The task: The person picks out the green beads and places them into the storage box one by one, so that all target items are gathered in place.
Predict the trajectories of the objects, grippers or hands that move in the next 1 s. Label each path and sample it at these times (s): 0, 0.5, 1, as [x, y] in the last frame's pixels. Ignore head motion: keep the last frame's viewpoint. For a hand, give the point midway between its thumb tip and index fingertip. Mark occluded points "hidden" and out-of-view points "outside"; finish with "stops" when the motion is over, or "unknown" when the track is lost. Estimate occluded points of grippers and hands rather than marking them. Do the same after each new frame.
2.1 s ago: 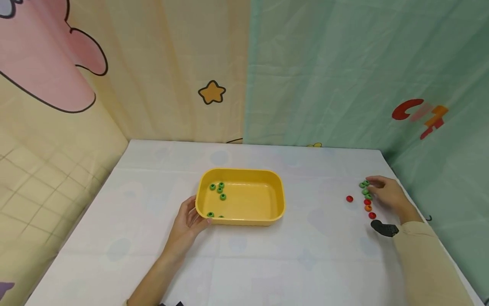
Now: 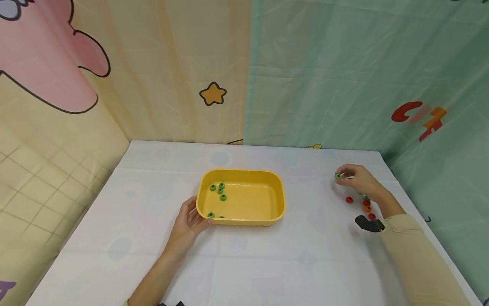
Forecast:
green bead: [338, 176] [323, 176] [311, 176]
right hand: [335, 178] [321, 179] [309, 179]

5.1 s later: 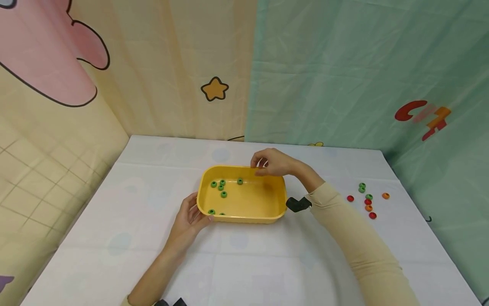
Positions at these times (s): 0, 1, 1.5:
right hand: [253, 172] [280, 171] [298, 171]

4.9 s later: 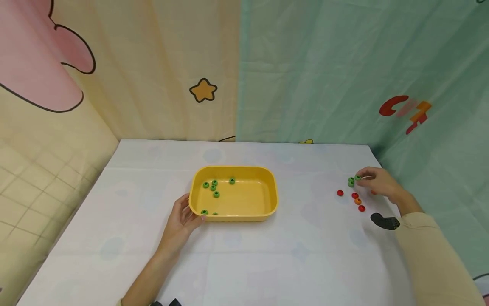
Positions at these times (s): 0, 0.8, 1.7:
green bead: [357, 178] [328, 172] [300, 170]
right hand: [357, 180] [327, 175] [298, 173]

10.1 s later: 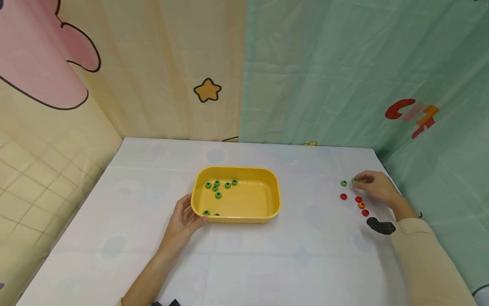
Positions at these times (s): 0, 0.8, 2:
green bead: [355, 180] [336, 173] [296, 169]
right hand: [354, 183] [334, 175] [295, 171]

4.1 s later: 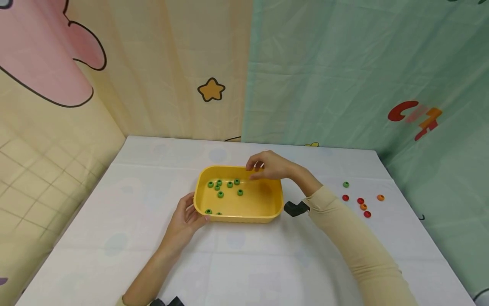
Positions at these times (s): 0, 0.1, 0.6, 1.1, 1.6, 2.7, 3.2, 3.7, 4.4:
green bead: [346, 184] [346, 184] [346, 184] [346, 184] [346, 184] [346, 185] [346, 182] [333, 174] [310, 171]
right hand: [247, 176] [248, 176] [263, 174] [289, 168] [314, 166] [344, 187] [345, 186] [331, 179] [308, 175]

